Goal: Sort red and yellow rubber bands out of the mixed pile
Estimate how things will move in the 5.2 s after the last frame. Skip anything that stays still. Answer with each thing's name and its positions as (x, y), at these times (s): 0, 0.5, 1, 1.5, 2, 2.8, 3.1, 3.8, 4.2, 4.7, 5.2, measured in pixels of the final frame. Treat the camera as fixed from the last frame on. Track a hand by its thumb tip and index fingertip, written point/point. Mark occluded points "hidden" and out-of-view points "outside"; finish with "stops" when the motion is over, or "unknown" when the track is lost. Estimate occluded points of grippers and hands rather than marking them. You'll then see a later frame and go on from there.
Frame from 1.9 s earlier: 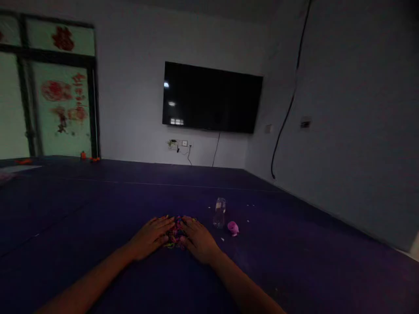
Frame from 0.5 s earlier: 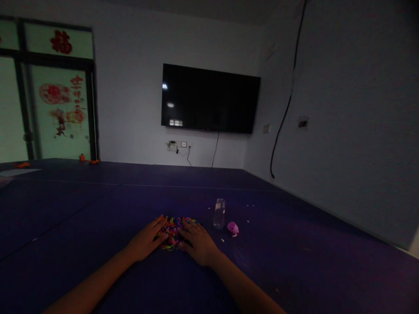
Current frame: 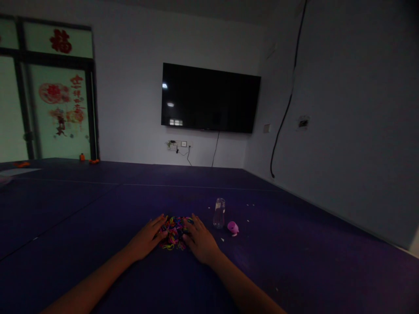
left hand: (166, 232)/(169, 220) (169, 237)/(174, 226) (170, 243)/(177, 229) (165, 231)/(169, 219) (161, 229)/(165, 219) (163, 230)/(170, 225) (169, 242)/(177, 239) (168, 240)/(176, 237) (168, 239)/(176, 238) (165, 239)/(176, 231) (163, 234)/(174, 225)
right hand: (184, 238)/(184, 221) (182, 240)/(179, 227) (178, 246)/(174, 231) (175, 253)/(168, 240) (178, 247)/(173, 237) (197, 231)/(193, 226) (197, 234)/(187, 226) (190, 238)/(182, 234) (185, 244)/(181, 245) (192, 237)/(183, 229) (193, 235)/(184, 228)

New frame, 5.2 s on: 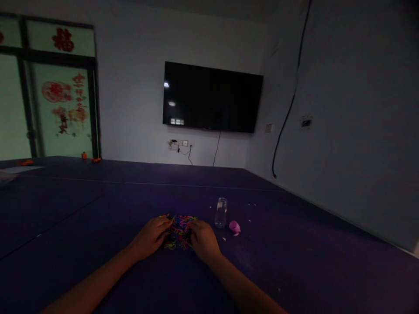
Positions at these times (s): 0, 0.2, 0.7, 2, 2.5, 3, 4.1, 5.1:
left hand: (164, 233)/(175, 224) (163, 230)/(174, 223) (164, 230)/(172, 224) (167, 232)/(173, 233) (167, 232)/(173, 232) (167, 235)/(174, 236) (167, 237)/(177, 234) (163, 227)/(171, 220)
right hand: (193, 234)/(185, 227) (193, 235)/(184, 231) (184, 244)/(176, 242) (183, 243)/(178, 242) (186, 236)/(181, 235) (197, 226)/(190, 229) (194, 230)/(190, 236) (193, 231)/(185, 233)

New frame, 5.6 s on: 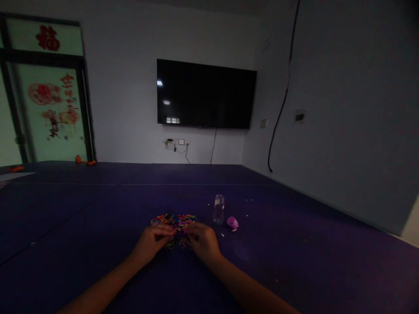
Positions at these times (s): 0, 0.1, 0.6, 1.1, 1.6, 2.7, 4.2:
bunch of red rubber bands: (180, 232) (180, 243) (180, 281) (178, 284) (178, 290) stops
left hand: (171, 235)/(176, 236) (173, 243)/(179, 246) (173, 286)/(178, 289) (174, 276)/(177, 280) (162, 255)/(170, 250) (162, 253)/(170, 255) (167, 262)/(176, 257)
right hand: (191, 235)/(181, 236) (189, 241)/(179, 243) (190, 284)/(181, 284) (186, 292)/(175, 283) (186, 287)/(172, 289) (200, 247)/(187, 241) (202, 244)/(191, 240)

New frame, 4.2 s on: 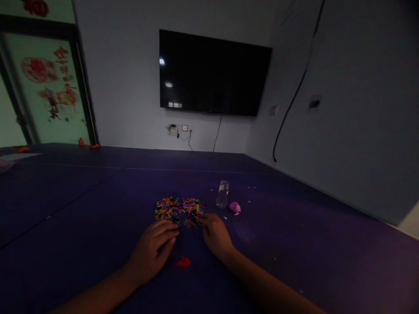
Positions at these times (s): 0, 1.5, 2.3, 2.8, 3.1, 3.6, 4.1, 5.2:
left hand: (173, 239)/(181, 235) (166, 229)/(172, 224) (181, 267)/(193, 266) (183, 260)/(188, 264) (183, 252)/(189, 244) (180, 246)/(183, 239) (180, 245)/(179, 230) (176, 239)/(180, 236)
right hand: (205, 225)/(194, 221) (195, 252)/(186, 256) (203, 229)/(193, 221) (202, 225)/(191, 216) (204, 224)/(193, 220) (206, 225)/(196, 223) (208, 222)/(195, 212) (205, 223)/(197, 223)

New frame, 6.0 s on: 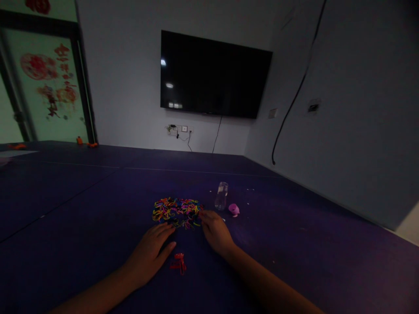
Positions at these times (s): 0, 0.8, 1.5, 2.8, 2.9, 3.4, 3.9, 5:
left hand: (174, 243)/(177, 232) (174, 244)/(177, 233) (175, 244)/(178, 233) (174, 245)/(179, 234) (175, 245)/(178, 234) (175, 244)/(178, 234) (173, 243)/(179, 236) (177, 262)/(184, 262)
right hand: (203, 223)/(194, 219) (203, 225)/(193, 225) (203, 227)/(194, 228) (203, 225)/(194, 228) (203, 225)/(194, 228) (202, 226)/(194, 228) (194, 241)/(181, 236) (197, 227)/(188, 221)

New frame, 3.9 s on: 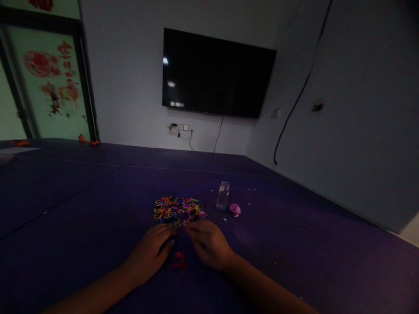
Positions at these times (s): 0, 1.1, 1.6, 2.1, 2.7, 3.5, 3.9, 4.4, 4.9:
left hand: (173, 241)/(180, 235) (177, 260)/(185, 261) (181, 257)/(185, 259) (181, 256)/(184, 260) (182, 256)/(185, 260) (182, 256)/(185, 261) (181, 255)/(185, 259) (175, 242)/(178, 237) (177, 253)/(178, 258)
right hand: (195, 239)/(182, 235) (198, 225)/(189, 220) (200, 224)/(191, 215) (200, 225)/(190, 219) (198, 227)/(188, 223) (200, 227)/(191, 226) (202, 224)/(192, 220) (186, 249)/(174, 248) (188, 255)/(175, 254)

